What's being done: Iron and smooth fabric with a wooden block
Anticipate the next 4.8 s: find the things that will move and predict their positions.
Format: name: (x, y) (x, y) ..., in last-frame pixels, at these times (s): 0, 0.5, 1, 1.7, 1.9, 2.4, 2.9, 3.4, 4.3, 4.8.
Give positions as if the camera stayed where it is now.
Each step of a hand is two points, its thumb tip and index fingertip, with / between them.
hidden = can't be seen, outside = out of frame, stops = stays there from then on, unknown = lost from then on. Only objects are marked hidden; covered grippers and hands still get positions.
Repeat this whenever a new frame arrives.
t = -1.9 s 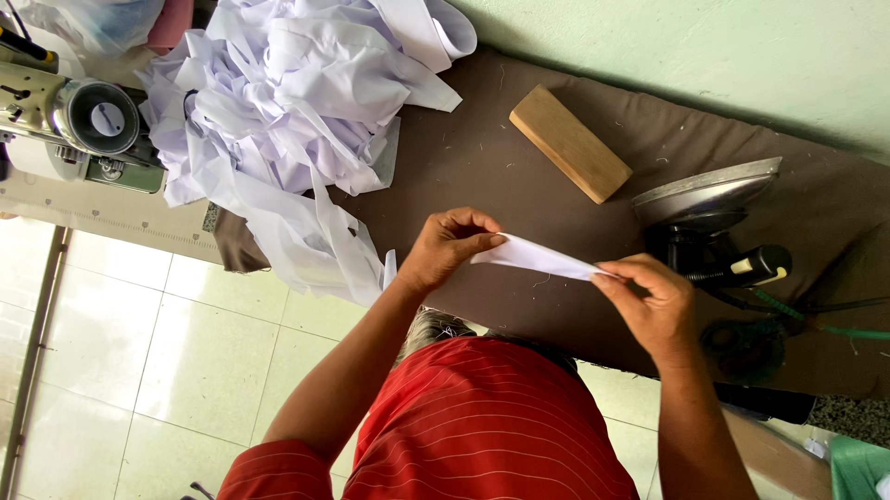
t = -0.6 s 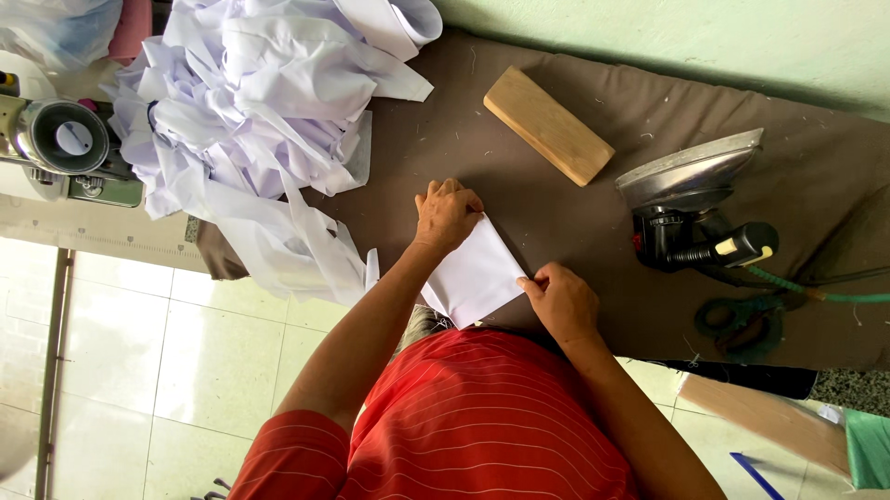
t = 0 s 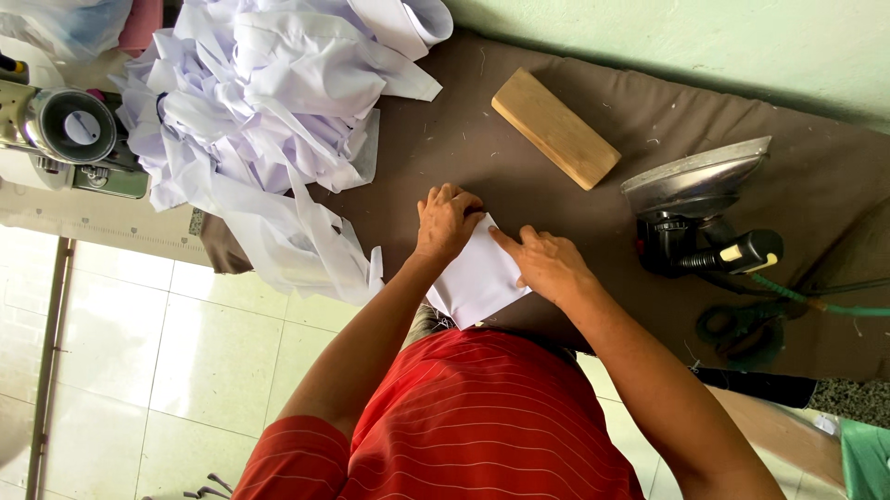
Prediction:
left hand: (480, 217)/(476, 209) (465, 223)/(455, 225) (479, 239)/(478, 236) (491, 254)/(496, 231) (504, 271)/(497, 230) (510, 269)/(499, 227) (520, 269)/(497, 223) (522, 271)/(496, 223) stops
right hand: (522, 279)/(496, 235) (520, 281)/(491, 224) (523, 284)/(492, 223) (521, 286)/(507, 224) (524, 292)/(543, 277) (528, 285)/(537, 287) (530, 288)/(538, 287) (534, 286)/(536, 286) (545, 308)/(528, 290) (631, 290)/(687, 289)

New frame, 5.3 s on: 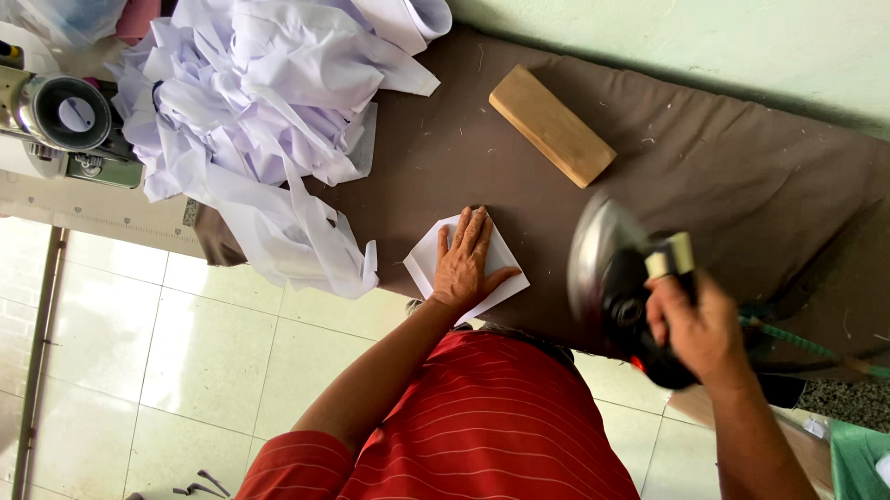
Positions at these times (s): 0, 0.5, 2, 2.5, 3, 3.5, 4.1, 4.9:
white fabric pocket piece: (467, 265) (465, 265) (458, 273) (449, 261) (461, 272) (444, 276) (453, 273) (453, 273)
steam iron with black handle: (637, 289) (579, 322) (494, 233) (507, 246) (521, 273) (491, 252) (517, 273) (513, 253)
wooden block: (552, 125) (552, 125) (552, 125) (552, 125) (552, 125) (552, 125) (552, 125) (473, 129)
left hand: (518, 271)/(487, 217) (518, 270)/(488, 216) (459, 256)/(440, 217) (488, 315)/(497, 298) (462, 260)/(460, 218) (436, 252)/(430, 210) (470, 178)/(480, 145) (482, 154)/(495, 105)
right hand: (661, 278)/(653, 291) (548, 329)/(580, 339) (460, 206)/(497, 208) (475, 219)/(513, 222) (496, 242)/(531, 253) (455, 223)/(492, 228) (495, 247)/(528, 251) (490, 219)/(522, 225)

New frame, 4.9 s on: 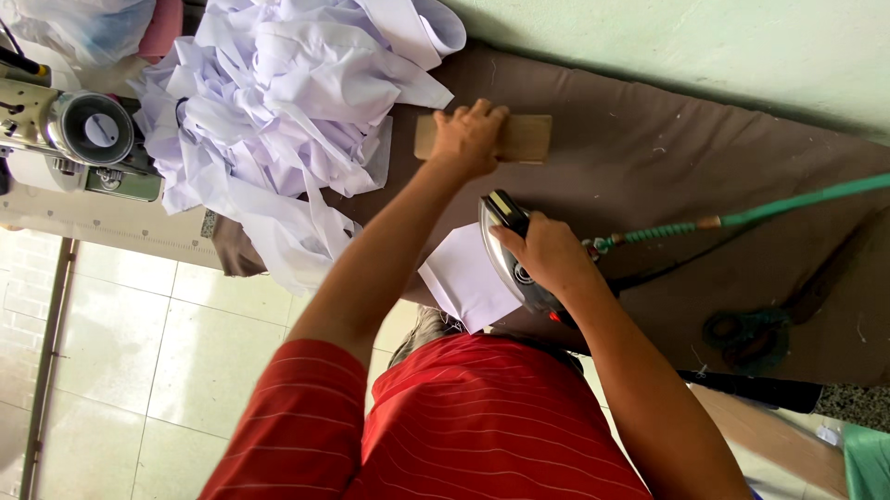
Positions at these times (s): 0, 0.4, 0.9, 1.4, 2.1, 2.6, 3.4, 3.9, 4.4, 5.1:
steam iron with black handle: (524, 258) (549, 294) (600, 333) (671, 253) (692, 219) stops
wooden block: (483, 139) (462, 178) (496, 220) (530, 274) (511, 276) (505, 246) (481, 270) (522, 267) (533, 276) (512, 166)
left hand: (491, 163)/(502, 115) (452, 202)/(492, 182) (475, 245)/(522, 228) (519, 306)/(561, 280) (503, 300)/(546, 283) (425, 230)/(428, 218) (432, 216)/(435, 207) (458, 215)/(463, 205) (454, 217)/(458, 206) (488, 255)/(494, 242)
right hand: (502, 226)/(532, 231) (523, 267)/(553, 270) (566, 334)/(596, 334) (672, 272)/(682, 273) (660, 305)/(676, 313) (482, 255)/(503, 219) (461, 287)/(478, 250) (500, 285)/(518, 243) (513, 298)/(530, 256) (498, 187)/(508, 143)

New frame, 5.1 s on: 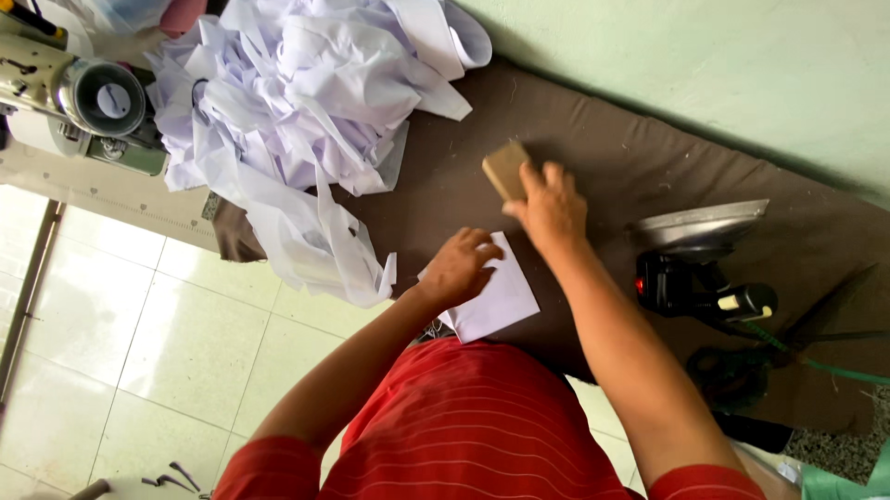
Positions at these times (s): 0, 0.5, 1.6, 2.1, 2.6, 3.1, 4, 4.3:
white fabric pocket piece: (489, 292) (475, 278) (496, 296) (494, 301) (510, 256) stops
wooden block: (526, 186) (547, 166) stops
left hand: (492, 270)/(500, 259) (518, 301)/(528, 299) (472, 251)/(468, 255) (471, 273)/(466, 273) (489, 214)/(484, 203) (468, 272)/(460, 273) (467, 276)/(463, 276) (468, 278)/(463, 281)
right hand: (510, 206)/(524, 164) (575, 305)/(581, 298) (521, 323)/(534, 317) (534, 294)/(541, 294) (562, 235)/(566, 235) (528, 298)/(535, 298) (539, 297)/(544, 299) (537, 295)/(542, 298)

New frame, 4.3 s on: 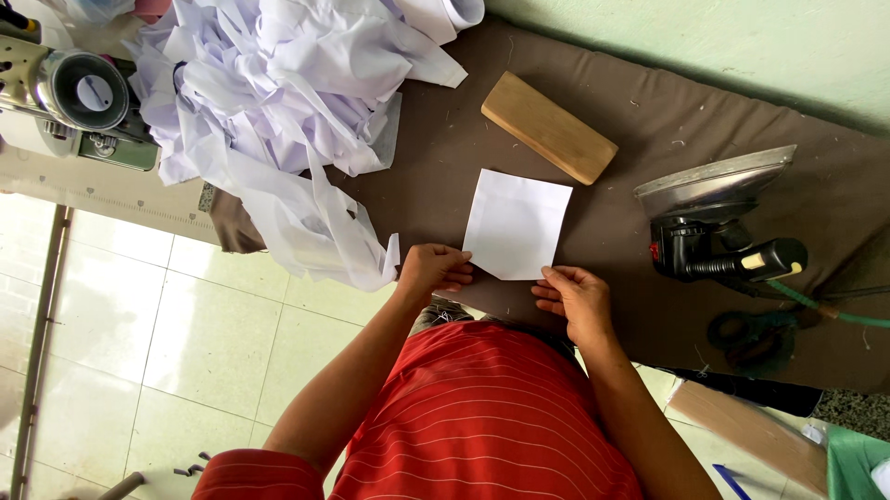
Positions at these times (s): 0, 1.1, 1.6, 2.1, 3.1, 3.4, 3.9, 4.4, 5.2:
left hand: (472, 254)/(468, 257) (517, 255)/(501, 198) (510, 251)/(494, 195) (455, 289)/(466, 275) (474, 219)/(466, 192) (474, 210)/(466, 188) (475, 208)/(458, 191) (479, 202)/(466, 184) (484, 203)/(482, 194)
right hand: (544, 268)/(550, 270) (560, 209)/(568, 203) (527, 258)/(555, 216) (545, 296)/(545, 282) (556, 234)/(573, 216) (556, 232)/(578, 219) (558, 233)/(578, 222) (556, 231)/(574, 221) (543, 228)/(552, 217)

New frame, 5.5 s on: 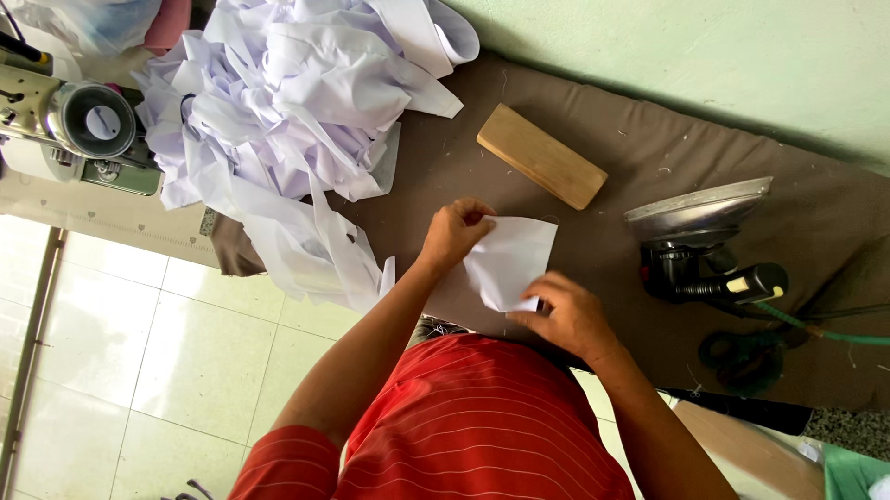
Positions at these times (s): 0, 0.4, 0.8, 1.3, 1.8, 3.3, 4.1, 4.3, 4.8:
white fabric pocket piece: (509, 260) (520, 273) (509, 219) (509, 225) (499, 243) stops
steam iron with black handle: (701, 243) (701, 243) (701, 243) (701, 243) (701, 243) (587, 297) (567, 290) (573, 296) (616, 297)
left hand: (490, 226)/(491, 216) (508, 275)/(509, 248) (467, 228)/(474, 227) (497, 285)/(505, 244) (491, 320)/(495, 263) (478, 315)/(494, 299) (481, 335)/(489, 311) (480, 340)/(491, 314) (500, 330)/(504, 289)
right hand: (515, 315)/(523, 300) (544, 260)/(546, 249) (554, 265)/(547, 265) (517, 287)/(521, 269) (506, 298)/(512, 288) (574, 290)/(609, 275) (553, 300)/(557, 288) (562, 309)/(563, 290) (603, 300)/(612, 282)

